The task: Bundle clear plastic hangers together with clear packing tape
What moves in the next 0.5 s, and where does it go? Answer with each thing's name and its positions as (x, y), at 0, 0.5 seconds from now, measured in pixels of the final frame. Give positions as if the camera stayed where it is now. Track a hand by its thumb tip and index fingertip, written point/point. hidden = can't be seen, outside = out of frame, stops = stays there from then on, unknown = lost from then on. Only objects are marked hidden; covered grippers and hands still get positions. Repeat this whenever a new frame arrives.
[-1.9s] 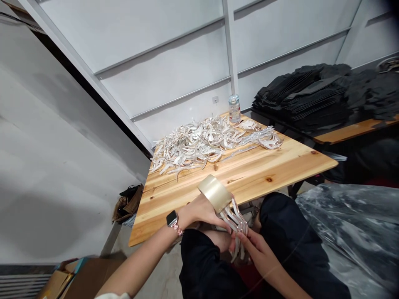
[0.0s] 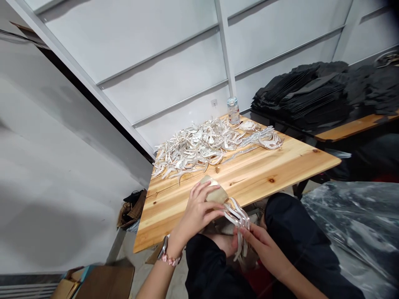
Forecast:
left hand: (225, 216)/(225, 209) (208, 192)/(208, 195)
right hand: (239, 227)/(235, 237) (245, 238)/(243, 255)

